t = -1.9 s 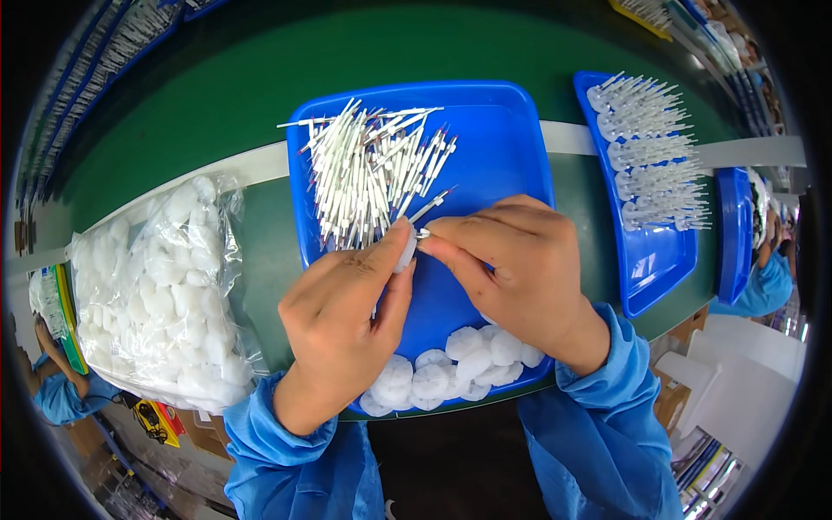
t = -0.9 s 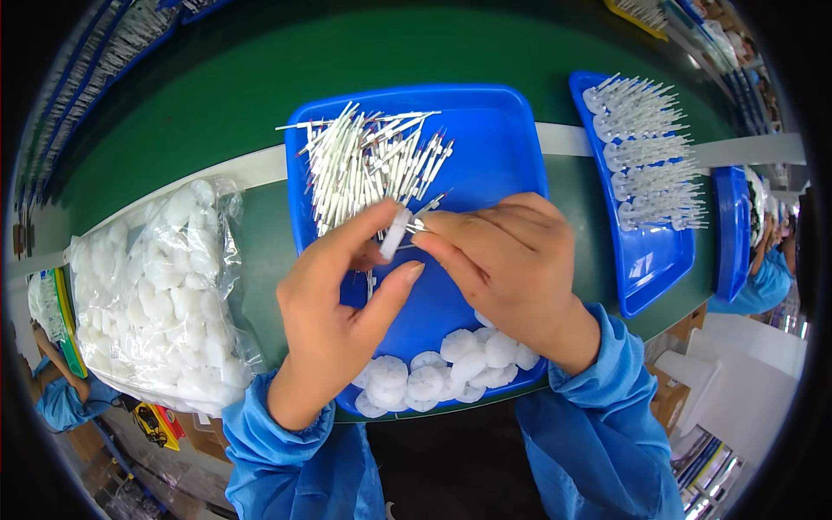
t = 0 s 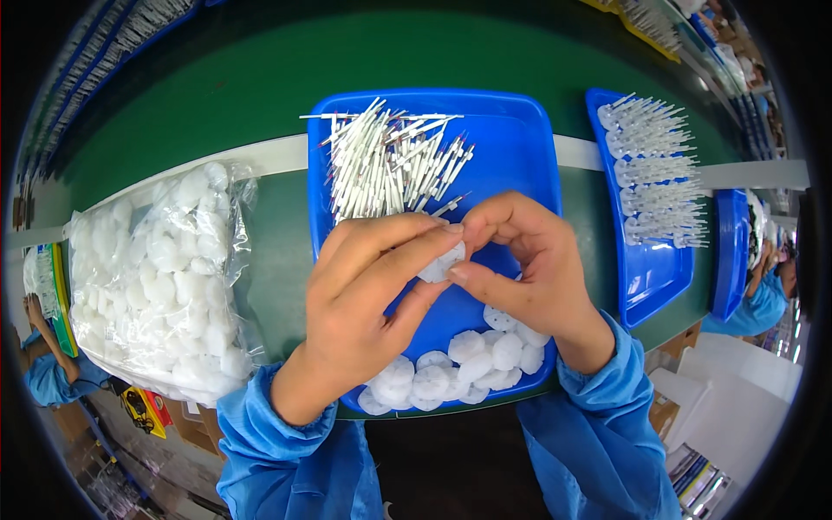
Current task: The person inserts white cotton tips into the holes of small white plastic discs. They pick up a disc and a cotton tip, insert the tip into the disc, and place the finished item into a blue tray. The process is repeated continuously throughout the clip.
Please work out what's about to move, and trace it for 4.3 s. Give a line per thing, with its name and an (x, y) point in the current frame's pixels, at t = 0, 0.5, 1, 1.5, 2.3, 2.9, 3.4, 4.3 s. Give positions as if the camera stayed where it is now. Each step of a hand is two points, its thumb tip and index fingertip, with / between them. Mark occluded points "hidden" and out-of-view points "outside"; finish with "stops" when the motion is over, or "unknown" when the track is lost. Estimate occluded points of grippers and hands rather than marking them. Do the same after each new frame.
white plastic disc: (442, 260) (397, 233) (405, 232) (431, 242) (435, 254) (448, 262) (451, 276) (409, 235)
thin white stick with metal tip: (437, 259) (439, 279) (455, 268) hidden hidden hidden hidden (428, 288)
thin white stick with metal tip: hidden (490, 225) (465, 248) (462, 242) hidden hidden hidden (443, 284)
left hand: (434, 282)/(447, 232) (402, 246)/(409, 194) (406, 249)/(413, 204) (416, 258)/(436, 215) (431, 278)/(439, 227) (429, 280)/(457, 235) (451, 308)/(466, 261) (397, 254)/(413, 206)
right hand: (457, 264)/(463, 239) (487, 245)/(476, 220) (466, 258)/(463, 238) (454, 252)/(462, 238) (458, 265)/(455, 222) (459, 273)/(462, 231) (487, 230)/(486, 218) (462, 251)/(459, 234)

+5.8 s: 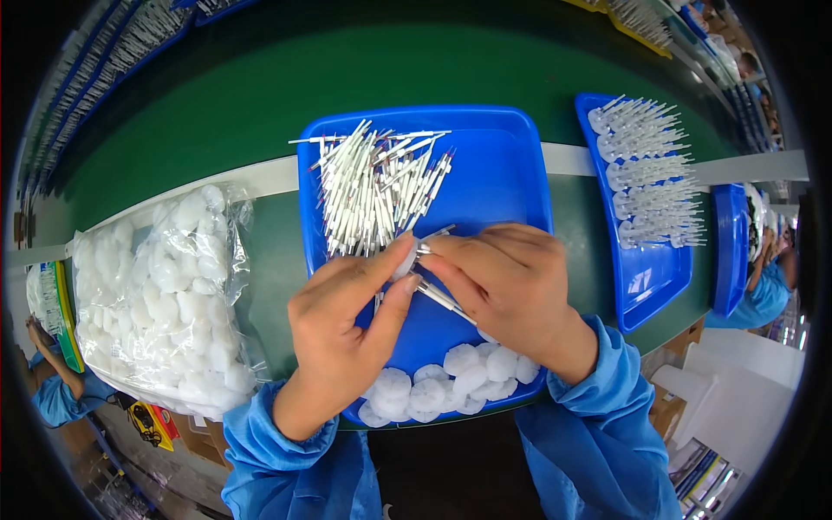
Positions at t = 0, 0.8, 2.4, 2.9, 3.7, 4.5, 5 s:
white plastic disc: (406, 259) (423, 276) (385, 261) (394, 248) (417, 254) (415, 262) (425, 276)
thin white stick with metal tip: (426, 250) hidden (416, 310) (442, 281) hidden hidden hidden
thin white stick with metal tip: hidden hidden (486, 238) (458, 260) (455, 264) (441, 255) hidden
left hand: (407, 284)/(404, 239) (424, 298)/(420, 246) (372, 272)/(397, 228) (384, 273)/(388, 226) (398, 275)/(415, 233) (424, 294)/(410, 232) (425, 297)/(429, 248)
right hand: (431, 266)/(437, 248) (441, 283)/(437, 245) (474, 257)/(463, 233) (455, 270)/(450, 247) (441, 270)/(450, 256) (443, 272)/(450, 242) (448, 279)/(442, 247)

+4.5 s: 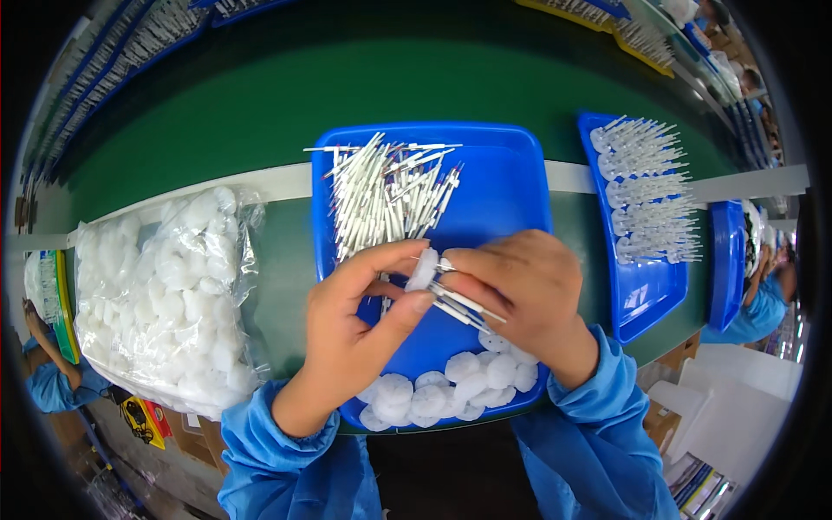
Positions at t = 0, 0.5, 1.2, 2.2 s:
white plastic disc: (422, 270) (431, 284) (449, 277) (443, 299)
left hand: (430, 301)/(419, 242) (430, 305)/(437, 258) (411, 299)/(426, 227) (411, 310)/(420, 294)
right hand: (448, 282)/(457, 253) (453, 288)/(449, 257) (471, 288)/(471, 270) (476, 303)/(473, 293)

